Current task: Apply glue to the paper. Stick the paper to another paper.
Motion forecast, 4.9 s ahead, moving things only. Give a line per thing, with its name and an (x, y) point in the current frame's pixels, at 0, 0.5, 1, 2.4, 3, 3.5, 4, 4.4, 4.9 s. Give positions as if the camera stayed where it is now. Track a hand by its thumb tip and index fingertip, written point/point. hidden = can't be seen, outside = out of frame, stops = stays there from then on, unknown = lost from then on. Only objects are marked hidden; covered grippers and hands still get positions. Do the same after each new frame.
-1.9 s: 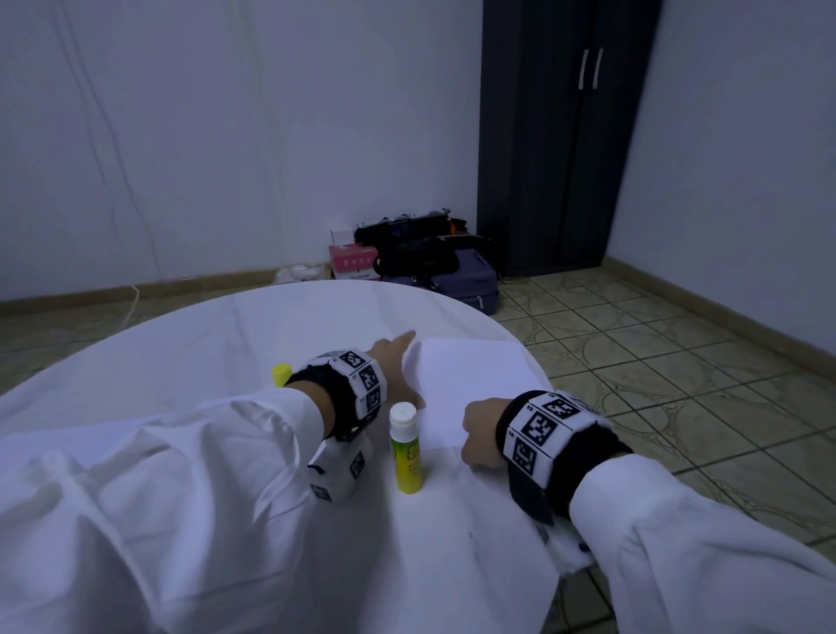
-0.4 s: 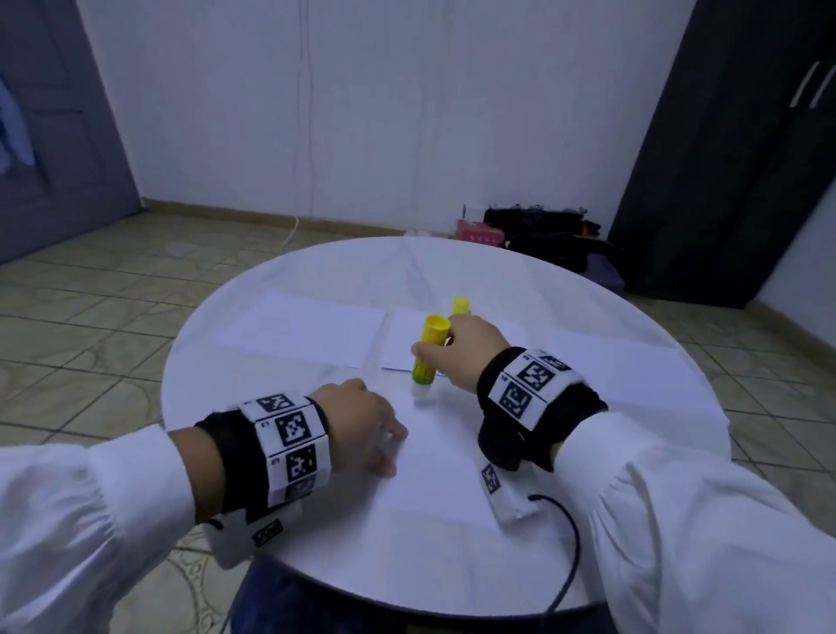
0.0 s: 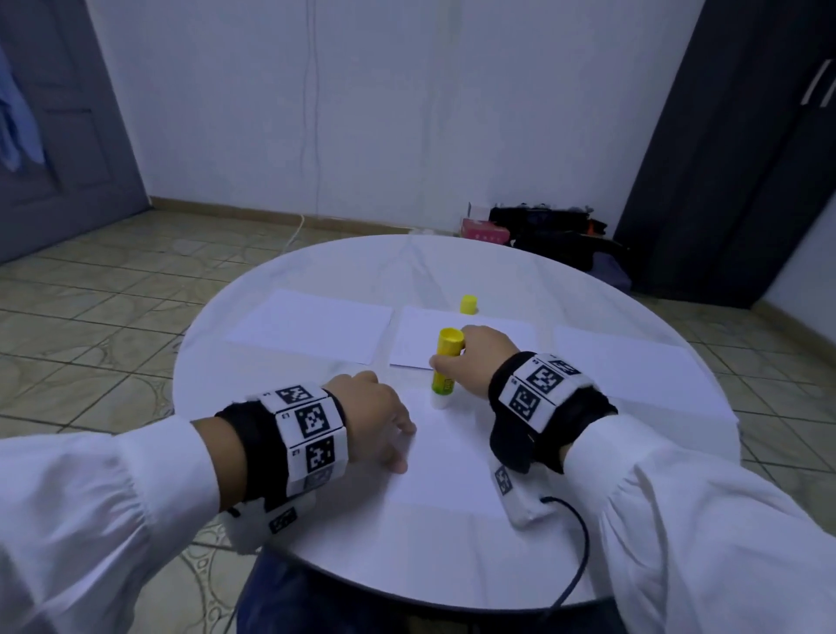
yellow glue stick: (445, 366) (573, 380) (419, 377) (576, 384) (613, 468) (616, 369) (611, 381) stops
left hand: (408, 473)/(412, 431) (404, 467)/(412, 400) (402, 496)/(405, 385) (402, 504)/(452, 409) (399, 504)/(446, 406) (389, 502)/(426, 405) (392, 494)/(394, 380) (312, 348)/(295, 309) (278, 345)/(256, 352)
right hand: (434, 356)/(456, 360) (563, 372)/(583, 376) (407, 370)/(426, 368) (565, 374)/(583, 379) (597, 464)/(617, 468) (598, 388)/(601, 373) (600, 433)/(629, 432) (409, 353)/(441, 354) (343, 344)/(382, 325)

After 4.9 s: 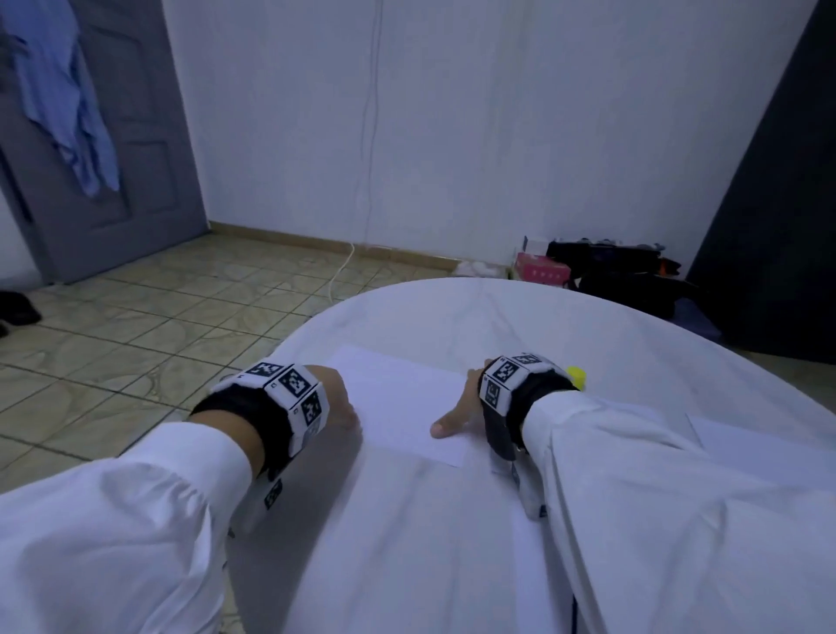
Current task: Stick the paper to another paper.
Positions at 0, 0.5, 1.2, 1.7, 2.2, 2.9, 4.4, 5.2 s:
white paper sheet: (398, 403) (392, 386) (660, 557) outside outside outside outside outside
left hand: (343, 419)/(317, 427) (354, 423)/(336, 418) (504, 536)/(521, 519) outside outside outside outside outside
right hand: (428, 434)/(468, 402) (422, 421)/(453, 404) (780, 633)/(730, 550) outside outside outside outside outside

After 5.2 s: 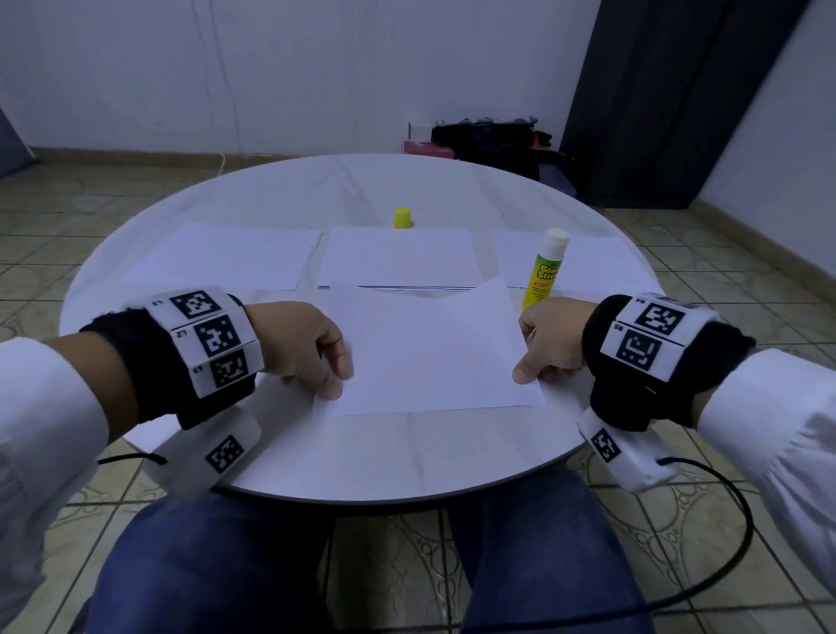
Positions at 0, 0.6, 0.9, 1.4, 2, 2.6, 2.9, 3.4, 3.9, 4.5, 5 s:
white paper sheet: (426, 352) (429, 357) (416, 357) (433, 358) (456, 356) (430, 356) (403, 343) (412, 357) (431, 356) (438, 355) (422, 354)
left hand: (341, 392)/(343, 375) (341, 393)/(352, 355) (340, 398)/(356, 332) (339, 398)/(354, 326) (513, 408)/(480, 311) (357, 405)/(348, 304) (349, 424)/(345, 304) (353, 416)/(342, 304) (369, 422)/(355, 307) (445, 403)/(411, 300) (358, 419)/(342, 305)
right hand: (510, 379)/(525, 361) (515, 377)/(529, 310) (408, 389)/(412, 321) (526, 408)/(480, 313) (521, 406)/(484, 310) (526, 408)/(441, 338) (366, 408)/(308, 379) (409, 406)/(370, 312) (510, 400)/(456, 303) (508, 402)/(461, 301) (470, 417)/(384, 358)

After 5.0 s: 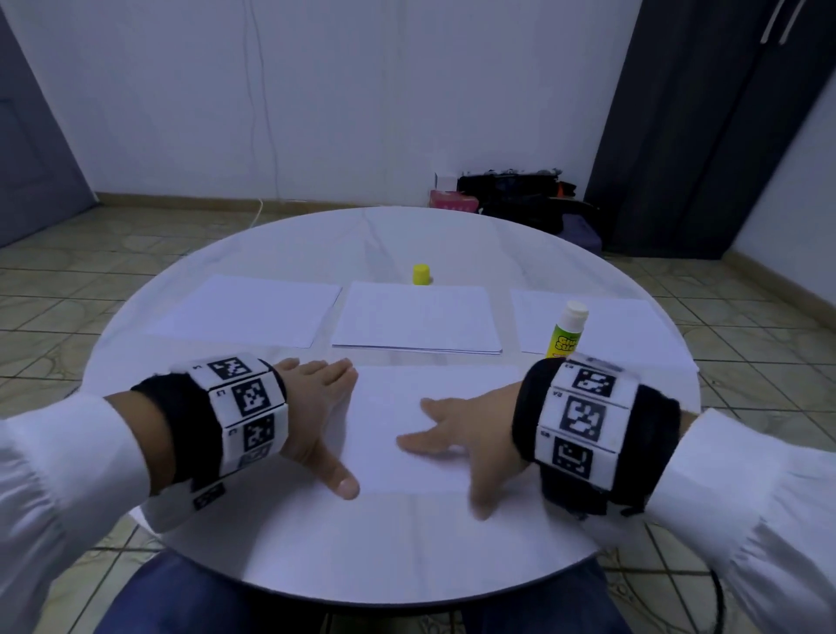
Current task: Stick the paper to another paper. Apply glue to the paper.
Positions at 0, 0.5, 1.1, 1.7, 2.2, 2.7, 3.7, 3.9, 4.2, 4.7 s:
white paper sheet: (431, 426) (409, 433) (434, 427) (437, 427) (433, 430) (405, 335) (421, 313) (440, 317) stops
left hand: (360, 497)/(354, 365) (357, 493)/(354, 363) (360, 492)/(359, 365) (377, 493)/(353, 331) (339, 453)/(368, 417) (318, 345)/(335, 323) (378, 353)/(354, 272) (389, 353)/(367, 273) (470, 341)/(454, 292) (542, 325)/(520, 287)
right hand: (479, 503)/(392, 428) (361, 499)/(327, 415) (544, 485)/(475, 373) (545, 485)/(477, 372) (541, 484)/(519, 421) (470, 373)/(491, 363) (470, 339)/(480, 320) (470, 353)/(477, 349) (514, 430)/(550, 423) (638, 361)/(624, 338)

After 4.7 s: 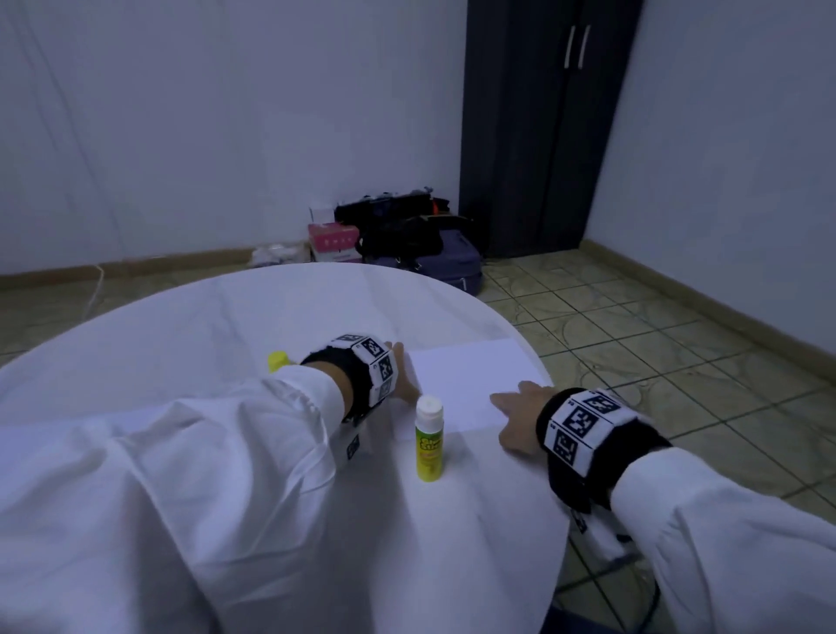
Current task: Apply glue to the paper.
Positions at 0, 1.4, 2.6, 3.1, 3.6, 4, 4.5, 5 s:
yellow glue stick: (428, 439) (428, 439) (273, 553) (185, 501) (229, 485) (355, 450) (166, 542) outside
white paper sheet: (473, 383) (431, 369) (326, 540) (319, 546) stops
left hand: (419, 393)/(392, 351) (348, 395)/(362, 369) outside/(219, 565) outside/(216, 577) outside/(221, 573) outside/(206, 550) outside/(171, 495) outside/(199, 533)
right hand: (510, 425)/(496, 394) (442, 478)/(444, 409) (271, 546)/(324, 544) (171, 491)/(201, 470) (222, 470)/(245, 445) (350, 441)/(366, 419) (147, 525)/(199, 515) (96, 622)/(151, 610)

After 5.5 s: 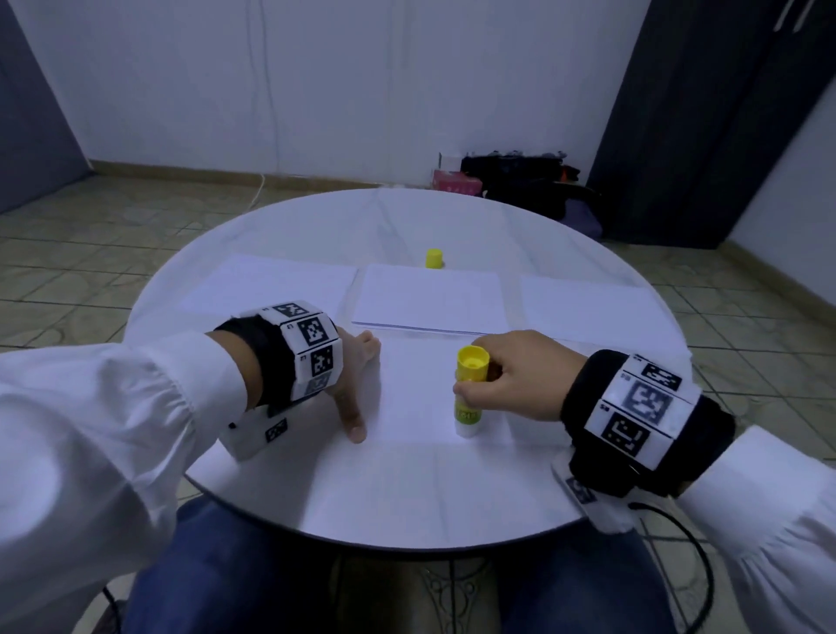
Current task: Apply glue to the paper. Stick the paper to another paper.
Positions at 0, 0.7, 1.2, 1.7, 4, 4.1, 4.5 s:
yellow glue stick: (470, 390) (526, 322) (549, 372) (582, 335) hidden (572, 314) (572, 314)
white paper sheet: (269, 285) (269, 285) (269, 285) (269, 285) (256, 267) (262, 256) (366, 264)
right hand: (451, 382)/(470, 381) (515, 309)/(534, 320) (535, 359)/(557, 366) (588, 363)/(589, 335) (278, 297)/(308, 286) (287, 282)/(310, 280) (438, 283)/(451, 286)

